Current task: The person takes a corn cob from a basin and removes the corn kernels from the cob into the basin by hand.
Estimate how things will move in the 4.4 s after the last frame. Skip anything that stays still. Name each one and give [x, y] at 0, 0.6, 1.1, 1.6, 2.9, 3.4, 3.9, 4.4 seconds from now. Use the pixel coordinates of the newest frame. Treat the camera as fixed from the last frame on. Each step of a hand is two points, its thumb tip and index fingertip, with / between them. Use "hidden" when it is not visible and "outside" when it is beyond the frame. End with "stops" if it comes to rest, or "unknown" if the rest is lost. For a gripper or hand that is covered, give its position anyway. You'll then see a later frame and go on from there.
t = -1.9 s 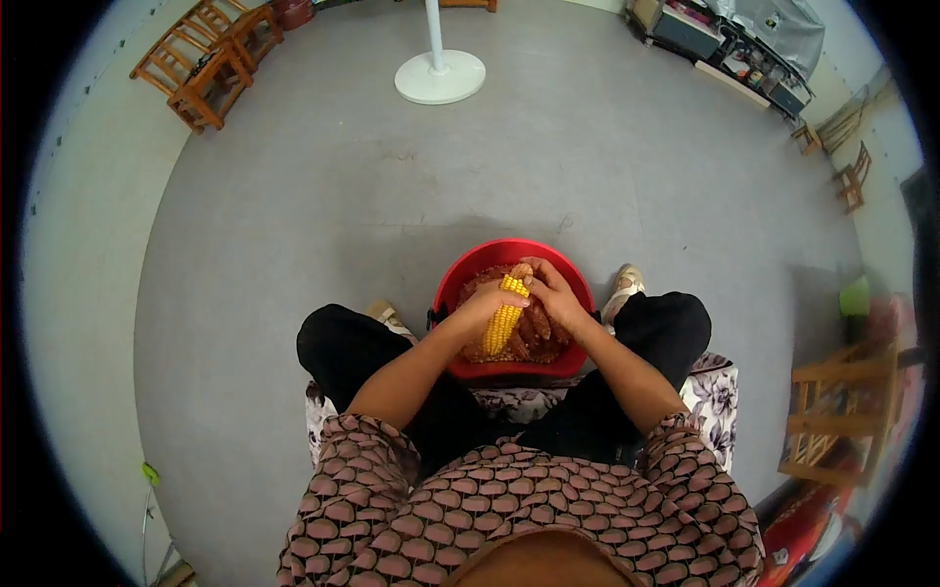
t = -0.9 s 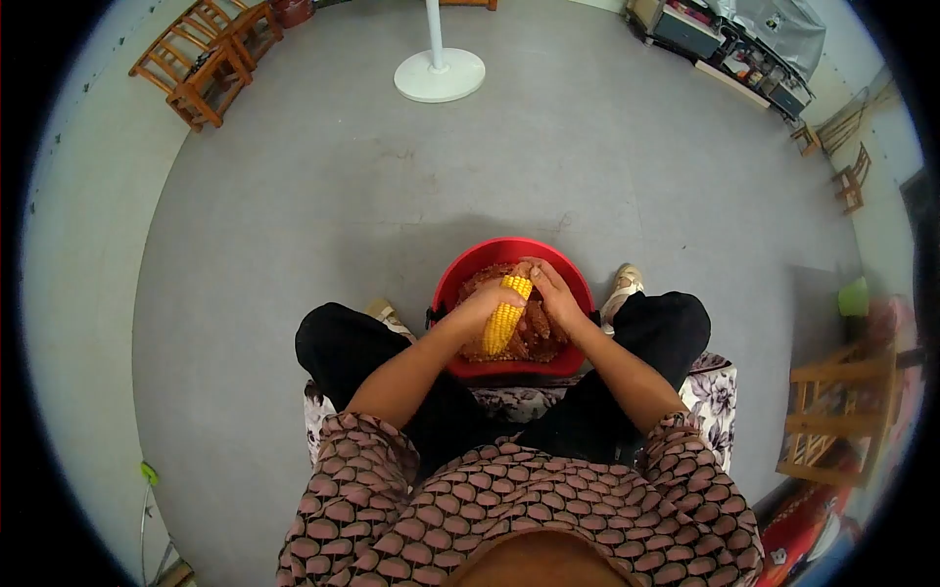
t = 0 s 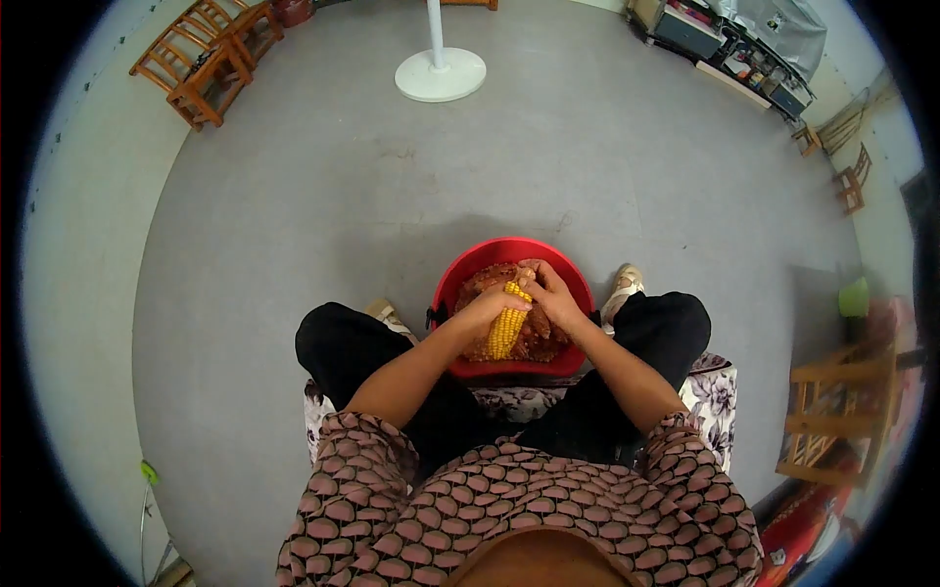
left hand: [526, 303]/[531, 295] [525, 309]/[530, 303] [528, 317]/[533, 306] [522, 305]/[528, 300] [525, 310]/[531, 303] [523, 306]/[529, 298] [522, 304]/[531, 308] [536, 319]/[541, 308]

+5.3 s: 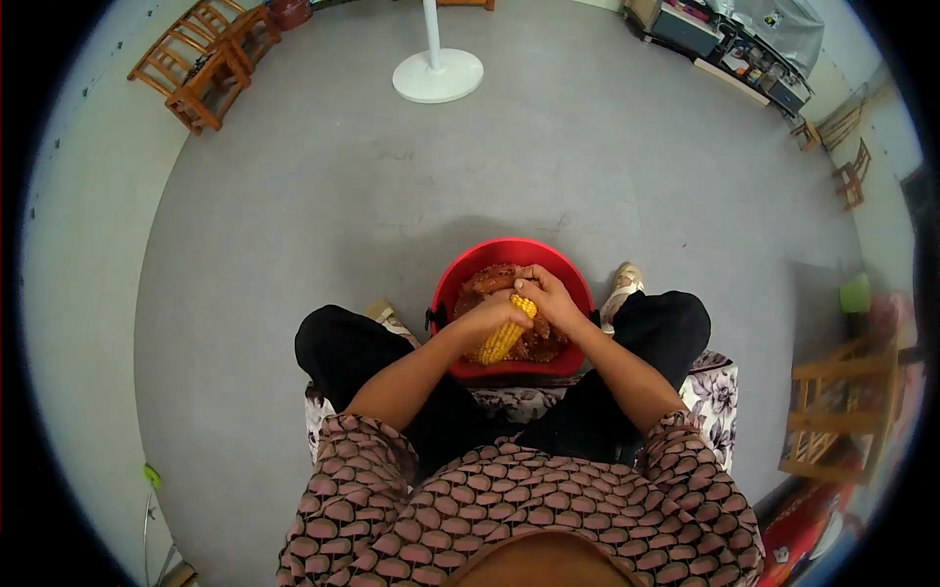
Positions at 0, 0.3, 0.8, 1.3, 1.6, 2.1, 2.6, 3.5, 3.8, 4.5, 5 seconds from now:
left hand: [528, 322]/[534, 311] [528, 311]/[533, 296] [531, 318]/[534, 305] [524, 307]/[527, 290] [520, 301]/[528, 287] [528, 310]/[532, 306] [525, 310]/[530, 305] [520, 312]/[528, 311] [526, 317]/[530, 315] [518, 311]/[526, 311] [522, 324]/[529, 321]
right hand: [518, 285]/[517, 281] [517, 285]/[515, 272] [527, 275]/[522, 277] [526, 280]/[518, 269] [527, 276]/[519, 257] [526, 274]/[520, 269] [525, 276]/[522, 275] [522, 285]/[514, 273] [520, 282]/[518, 281] [530, 286]/[517, 276] [519, 293]/[512, 283]

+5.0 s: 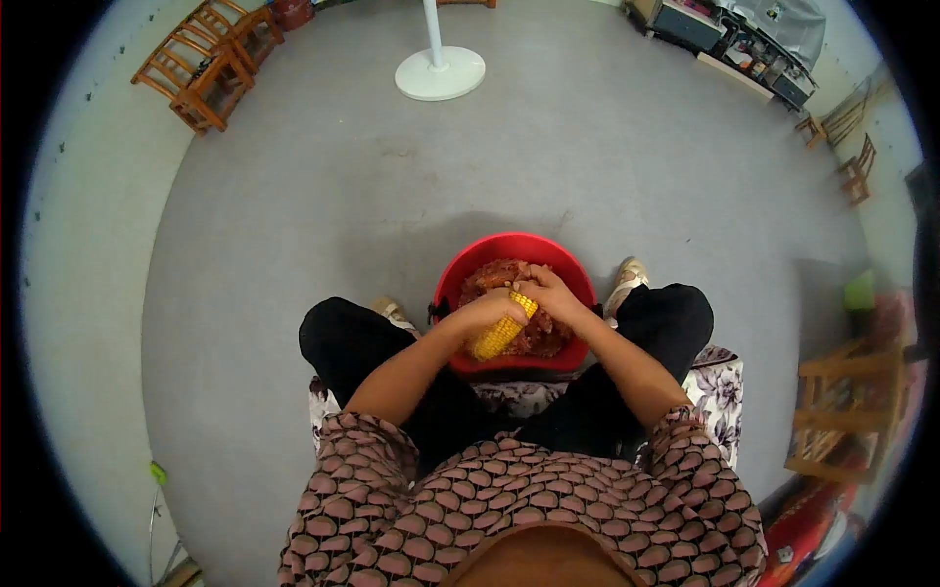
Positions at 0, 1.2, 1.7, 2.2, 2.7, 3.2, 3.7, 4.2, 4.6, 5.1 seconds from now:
yellow corn cob: [505, 323] [530, 346] [523, 344] [502, 328] [511, 326] [518, 347] [519, 351] [517, 357] [518, 335] [516, 332]
left hand: [523, 317]/[530, 315] [560, 353]/[564, 336] [548, 347]/[553, 332] [516, 325]/[519, 319] [526, 322]/[532, 312] [535, 337]/[540, 329] [535, 357]/[539, 338] [532, 367]/[529, 347] [532, 336]/[535, 325] [525, 331]/[531, 323]
right hand: [519, 286]/[512, 276] [542, 301]/[537, 299] [531, 306]/[534, 291] [518, 291]/[515, 285] [518, 286]/[521, 285] [527, 310]/[527, 303] [529, 306]/[529, 304] [530, 315]/[533, 307] [542, 294]/[529, 296] [538, 292]/[528, 284]

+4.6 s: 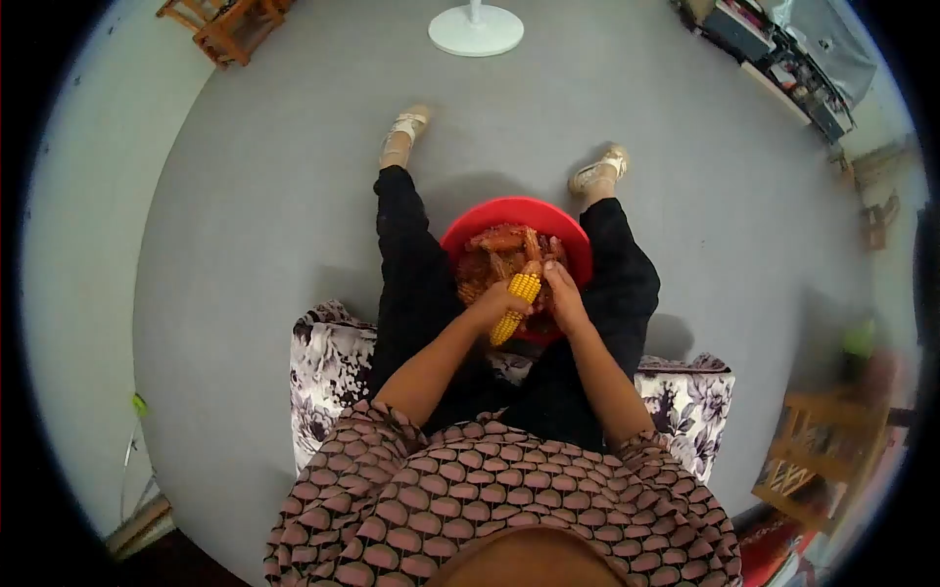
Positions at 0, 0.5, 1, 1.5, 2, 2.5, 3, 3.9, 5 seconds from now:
left hand: [529, 309]/[534, 297] [523, 302]/[531, 294] [526, 299]/[535, 295] [526, 300]/[533, 292] [523, 305]/[528, 293] [525, 304]/[528, 286] [524, 307]/[524, 286] [522, 303]/[518, 281] [523, 314]/[511, 284]
right hand: [547, 267]/[533, 266] [543, 263]/[534, 253] [536, 267]/[528, 258] [535, 268]/[527, 259] [533, 277]/[525, 264] [532, 268]/[527, 264] [536, 275]/[538, 261] [536, 276]/[532, 267] [528, 279]/[531, 265]

